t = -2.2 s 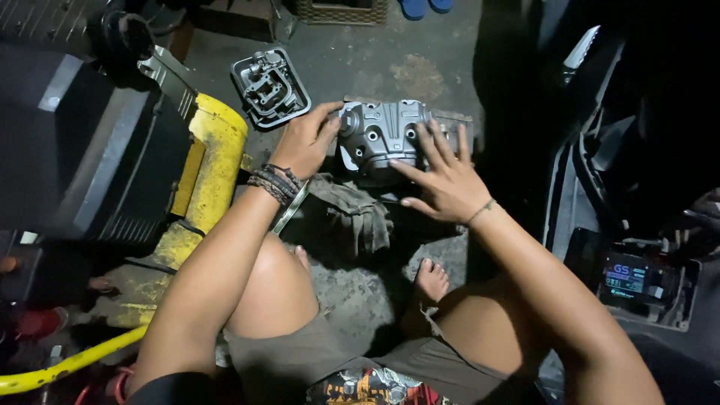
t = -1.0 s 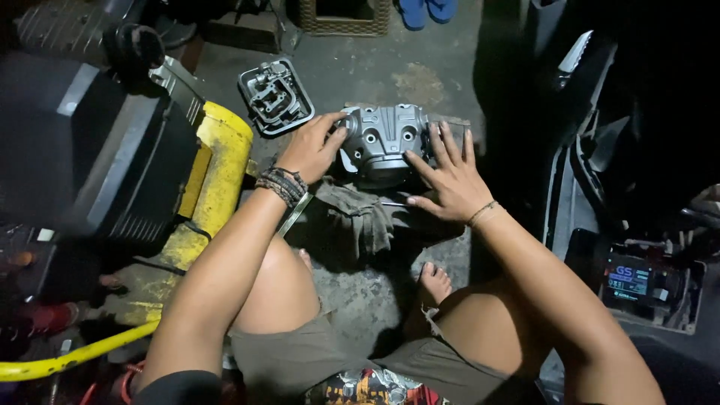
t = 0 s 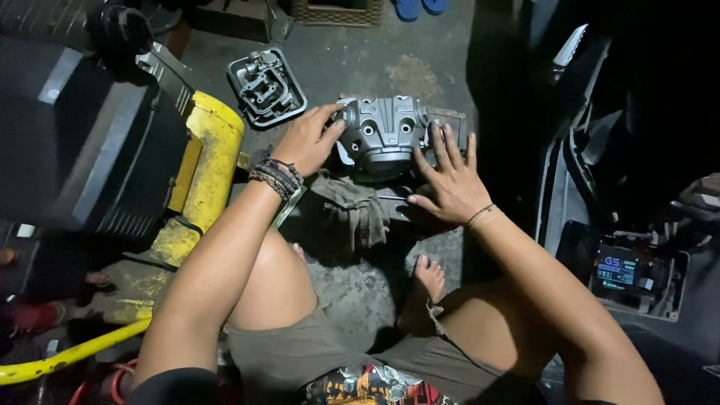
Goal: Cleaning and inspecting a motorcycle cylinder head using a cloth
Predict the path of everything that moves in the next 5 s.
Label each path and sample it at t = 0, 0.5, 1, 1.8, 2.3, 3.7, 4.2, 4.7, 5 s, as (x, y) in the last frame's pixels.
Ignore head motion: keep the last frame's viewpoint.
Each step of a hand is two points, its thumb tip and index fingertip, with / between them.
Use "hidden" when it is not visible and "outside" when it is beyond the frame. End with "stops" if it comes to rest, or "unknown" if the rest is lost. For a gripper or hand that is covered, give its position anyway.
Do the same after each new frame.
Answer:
left hand: (341, 124)/(340, 108) (339, 121)/(340, 107) (331, 130)/(336, 113) (335, 116)/(335, 130) (332, 118)/(338, 127) (340, 117)/(343, 125) (340, 118)/(339, 132) (333, 96)/(325, 130) (337, 99)/(337, 121)
right hand: (408, 202)/(414, 151) (375, 196)/(366, 155) (388, 190)/(380, 149) (367, 191)/(393, 136) (369, 159)/(390, 119) (358, 138)/(387, 102) (362, 160)/(388, 117) (350, 172)/(374, 127) (336, 162)/(364, 118)

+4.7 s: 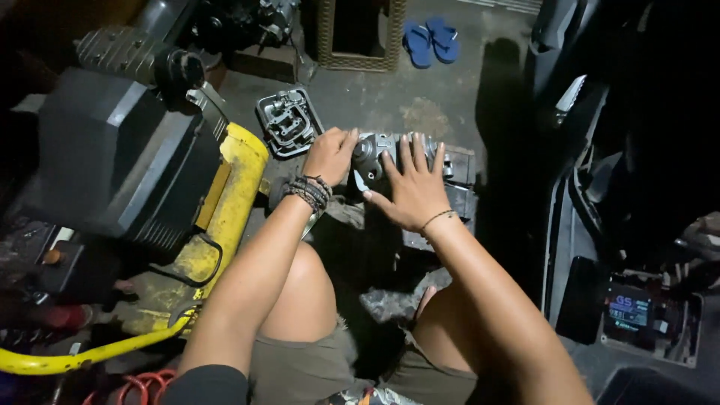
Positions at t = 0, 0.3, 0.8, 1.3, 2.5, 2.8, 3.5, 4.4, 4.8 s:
left hand: (353, 127)/(344, 157) (356, 131)/(354, 150) (348, 138)/(353, 147) (348, 136)/(352, 143) (348, 155)/(348, 153) (347, 153)/(345, 153) (346, 140)/(343, 148) (354, 155)/(351, 154) (351, 167)/(351, 157)
right hand: (365, 195)/(388, 156) (352, 186)/(379, 148) (367, 200)/(385, 162) (390, 180)/(408, 146) (407, 167)/(420, 140) (397, 188)/(421, 151) (392, 194)/(419, 158) (382, 201)/(413, 158) (383, 201)/(411, 155)

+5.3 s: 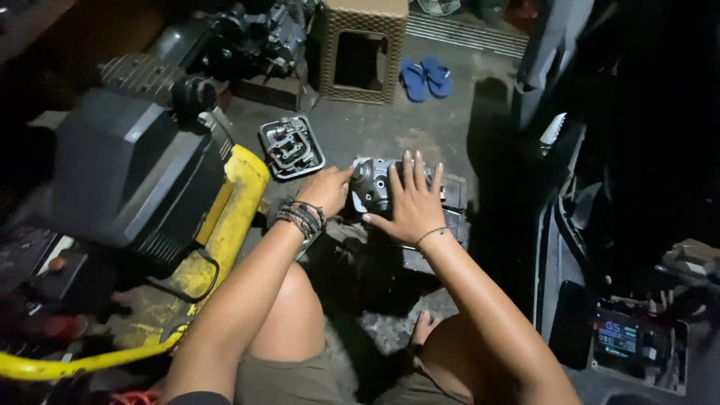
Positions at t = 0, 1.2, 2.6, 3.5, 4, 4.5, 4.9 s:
grey-brown cloth rag: (347, 245) (393, 243) (402, 201) (414, 208) (379, 216) (399, 237) (386, 223)
left hand: (343, 184)/(351, 170) (385, 211)/(384, 213) (394, 190)/(400, 205) (398, 184)/(395, 198) (365, 187)/(363, 202) (392, 203)/(403, 198) (384, 170)/(400, 170)
right hand: (365, 222)/(395, 169) (394, 223)/(392, 219) (373, 233)/(399, 177) (411, 239)/(399, 181) (535, 196)/(431, 178) (463, 194)/(380, 208) (454, 189)/(374, 188)

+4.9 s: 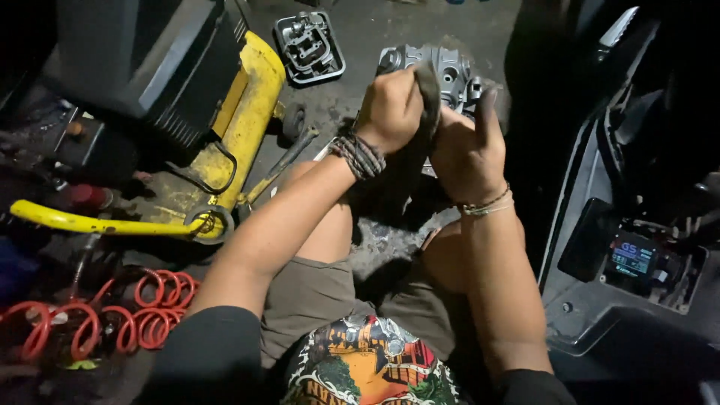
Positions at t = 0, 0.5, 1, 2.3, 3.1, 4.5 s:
grey-brown cloth rag: (416, 129) (415, 134) (413, 116) (415, 147) (473, 170) (453, 144)
left hand: (414, 81)/(430, 85) (404, 105)/(429, 77) (398, 72)/(420, 70) (408, 84)/(410, 75) (444, 167)/(453, 146) (379, 61)/(394, 84)
right hand: (496, 97)/(404, 94) (559, 103)/(453, 83) (491, 94)/(411, 89) (476, 125)/(461, 117) (436, 207)/(434, 184) (429, 148)/(427, 138)

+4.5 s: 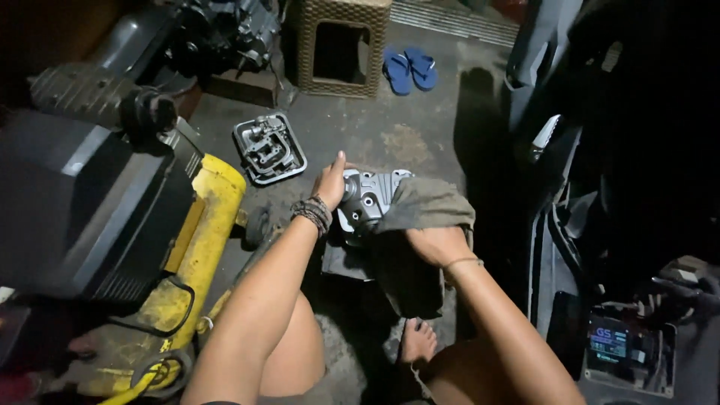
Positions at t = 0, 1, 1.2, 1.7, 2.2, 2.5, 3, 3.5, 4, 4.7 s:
left hand: (341, 153)/(358, 168) (342, 150)/(355, 161) (343, 150)/(357, 162) (347, 150)/(354, 161) (354, 154)/(355, 161) (351, 154)/(355, 162) (354, 160)/(353, 163) (356, 155)/(355, 157) stops
right hand: (399, 237)/(396, 225) (418, 244)/(416, 237) (408, 225)/(407, 220) (421, 242)/(422, 238) (421, 241)/(420, 233) (404, 205)/(411, 221) (412, 198)/(408, 218) (415, 225)/(416, 219) (412, 222)/(415, 219) (407, 218)/(413, 220)

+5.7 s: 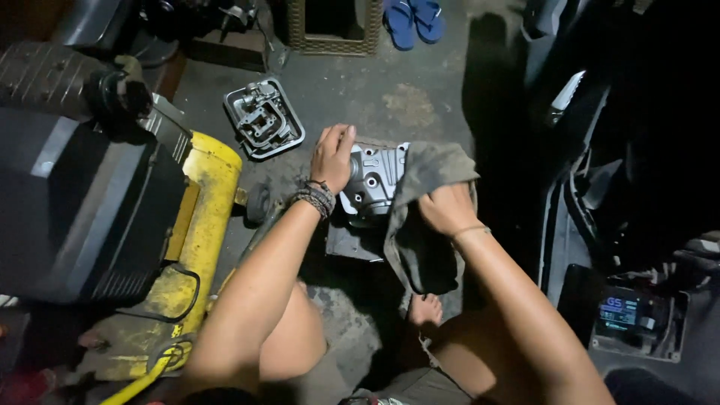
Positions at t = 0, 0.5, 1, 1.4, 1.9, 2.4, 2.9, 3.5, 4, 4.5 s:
grey-brown cloth rag: (430, 200) (438, 204) (431, 206) (433, 205) (426, 201) (430, 203) (433, 209) (437, 220) (430, 209) (438, 215)
right hand: (414, 187)/(426, 194) (424, 188)/(437, 198) (421, 189)/(437, 202) (421, 194)/(437, 209) (427, 187)/(431, 205) (418, 202)/(417, 196) (419, 203)/(430, 218) (437, 217)/(431, 196) (427, 205)/(424, 195) (432, 232)/(432, 223)

